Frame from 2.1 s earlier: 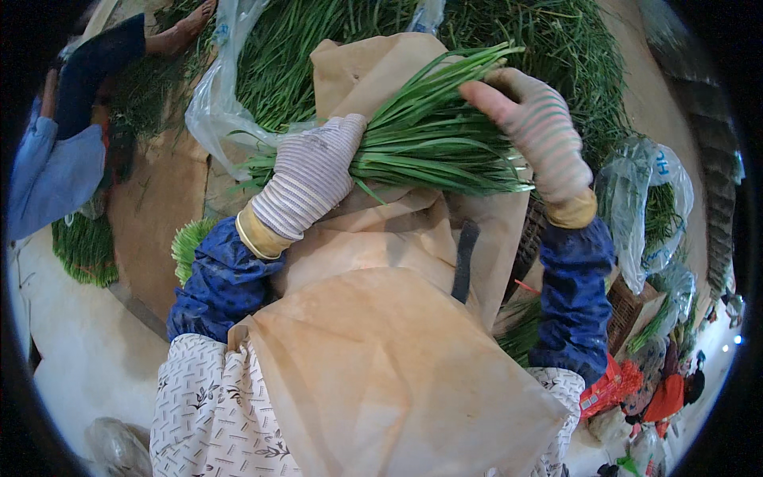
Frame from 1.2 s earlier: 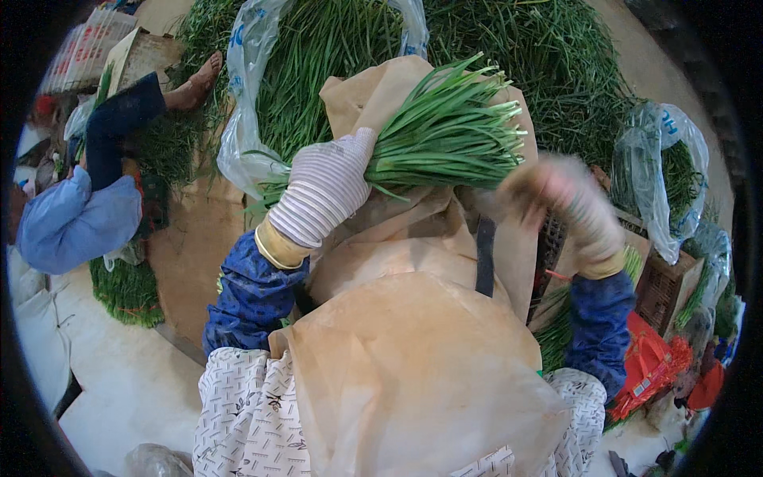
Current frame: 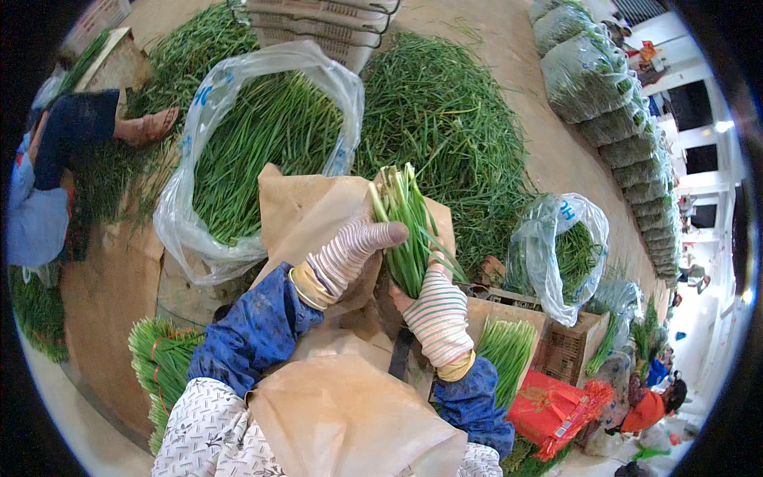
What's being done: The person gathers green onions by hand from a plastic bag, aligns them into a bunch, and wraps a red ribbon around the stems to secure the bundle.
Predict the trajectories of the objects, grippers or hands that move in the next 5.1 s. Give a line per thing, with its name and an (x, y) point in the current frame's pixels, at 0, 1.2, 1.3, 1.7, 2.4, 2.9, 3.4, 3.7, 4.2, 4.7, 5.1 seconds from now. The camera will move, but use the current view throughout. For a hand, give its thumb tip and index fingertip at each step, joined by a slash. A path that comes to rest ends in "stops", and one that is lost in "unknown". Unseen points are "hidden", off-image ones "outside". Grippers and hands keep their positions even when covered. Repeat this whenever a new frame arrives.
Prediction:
small bunch of green onions: (409, 238) (396, 286) (396, 286) (400, 291) (395, 280) (414, 268) (408, 270) (404, 269) (398, 268) (396, 289) (393, 284)
left hand: (411, 226)/(419, 194) (427, 250)/(440, 236) (426, 251)/(440, 237) (432, 257)/(444, 236) (416, 225)/(426, 222) (426, 205)/(432, 192) (406, 188)/(425, 198) (415, 199)/(427, 206) (416, 198)/(424, 203) (408, 207)/(417, 177) (411, 207)/(419, 182)
right hand: (391, 288)/(438, 246) (410, 214)/(405, 196) (415, 209)/(407, 199) (422, 188)/(404, 179) (407, 181)/(391, 195) (404, 277)/(425, 241) (388, 283)/(394, 261) (384, 277)/(390, 261) (372, 279)/(383, 254) (446, 264)/(439, 250) (410, 325)/(415, 316)

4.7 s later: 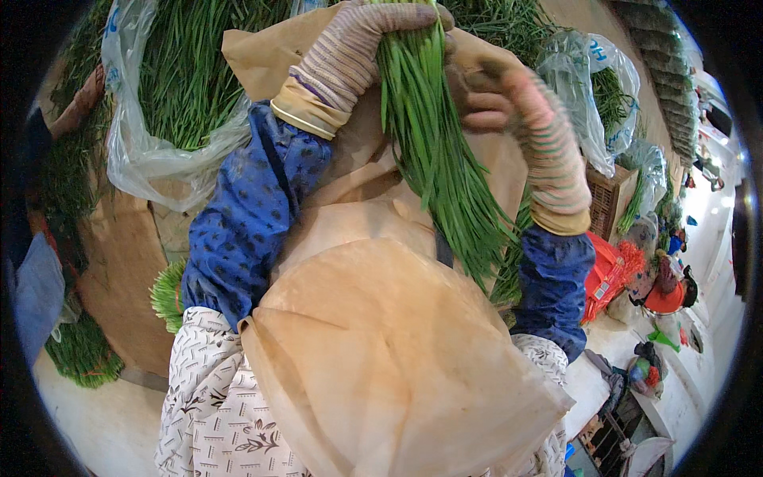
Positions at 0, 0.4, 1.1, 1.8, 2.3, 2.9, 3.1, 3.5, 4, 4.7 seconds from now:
small bunch of green onions: (432, 131) (427, 125) (429, 118) (443, 119) (504, 112) (466, 113) (467, 113) (449, 120) (501, 118) (513, 171)
left hand: (432, 9)/outside (433, 12)/outside (449, 19)/outside (453, 9)/outside outside (485, 32)/(477, 1) (488, 39)/(486, 7) (469, 11)/(465, 6) (468, 80)/(465, 74) outside
right hand: (502, 89)/(482, 72) (461, 180)/(463, 166) outside (444, 59)/(489, 7) (504, 105)/(469, 78) (520, 115)/(461, 72) (443, 133)/(452, 94) (438, 140)/(422, 120) (483, 133)/(473, 124) (496, 185)/(487, 163)

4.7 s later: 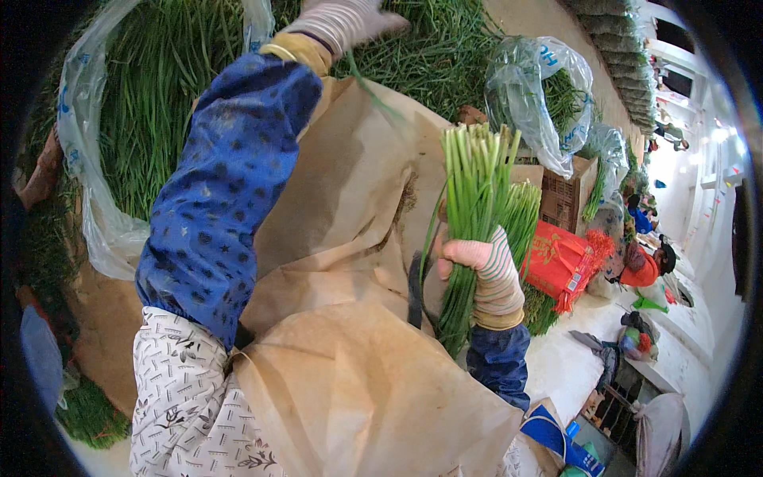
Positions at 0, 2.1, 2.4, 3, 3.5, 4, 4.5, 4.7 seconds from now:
small bunch of green onions: (470, 227) (501, 248) (508, 254) (489, 245) (498, 251) (501, 265) (525, 286) (555, 262)
left hand: (412, 25)/outside (486, 188)/(480, 175) (503, 126)/(492, 89) (511, 133)/(504, 121) (513, 138)/(508, 121) (554, 225)/(540, 187) (575, 190)/(575, 175) (569, 180)/(573, 164)
right hand: (455, 245)/(445, 219) (508, 254)/(481, 219) (517, 266)/(488, 227) (490, 258)/(464, 223) (491, 269)/(468, 234) (499, 283)/(524, 240) (510, 308)/(523, 285) (538, 273)/(546, 256)

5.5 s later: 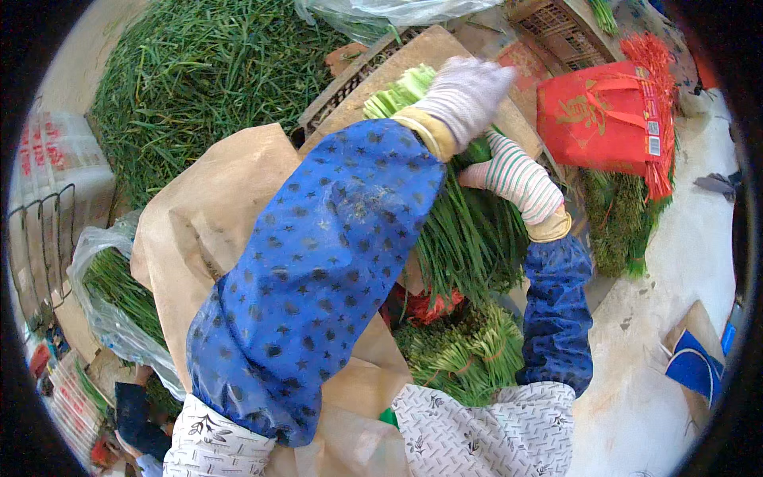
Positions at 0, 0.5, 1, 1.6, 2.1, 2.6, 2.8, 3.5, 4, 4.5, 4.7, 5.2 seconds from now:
large bundle of green onions: (463, 209) (449, 185) (433, 188) (454, 194) (443, 199) (472, 200) (463, 193) (421, 205) (421, 201) (423, 200) (416, 195) (388, 167)
red ribbon: hidden hidden hidden hidden hidden (416, 171) (383, 161) (364, 215) (371, 211) (357, 208) stops
left hand: (483, 94)/(488, 76) (471, 101)/(467, 93) (470, 111)/(467, 102) (468, 117)/(468, 112) (449, 133)/(455, 130) (443, 135)/(442, 131) (432, 126)/(432, 114) (420, 135)/(410, 126) (421, 130)/(416, 119) (431, 132)/(425, 126) (415, 131)/(419, 126) (365, 32)/(372, 47)
right hand: (457, 169)/(461, 133) (474, 96)/(489, 90) (473, 114)/(486, 94) (328, 225)/(341, 222) (362, 214)/(359, 199) (394, 175)/(407, 154) (368, 165)/(385, 141) (501, 208)/(496, 202) (498, 199)/(494, 195) (534, 108)/(532, 103) (522, 94)/(503, 78) (366, 180)/(444, 131)

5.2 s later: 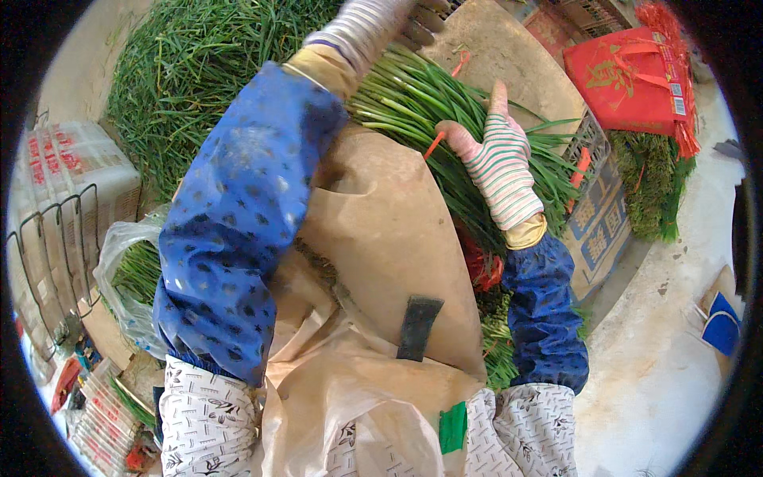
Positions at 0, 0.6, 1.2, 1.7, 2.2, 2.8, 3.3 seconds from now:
large bundle of green onions: (447, 119) (444, 117) (449, 136) (474, 148) (469, 134) (483, 116) (466, 109)
red ribbon: (435, 144) (435, 144) (435, 144) (456, 146) (456, 142) (432, 137) (451, 114)
left hand: outside/(419, 1) (426, 58)/(414, 51) (436, 32)/(436, 25) (460, 83)/(454, 74) (473, 79)/(462, 65) (469, 79)/(465, 72) (473, 78)/(477, 69)
right hand: (429, 130)/(498, 83) (438, 136)/(485, 86) (487, 93)/(478, 90) (463, 55)/(482, 47) (464, 52)/(474, 29) (439, 157)/(430, 153) (457, 115)/(458, 121)

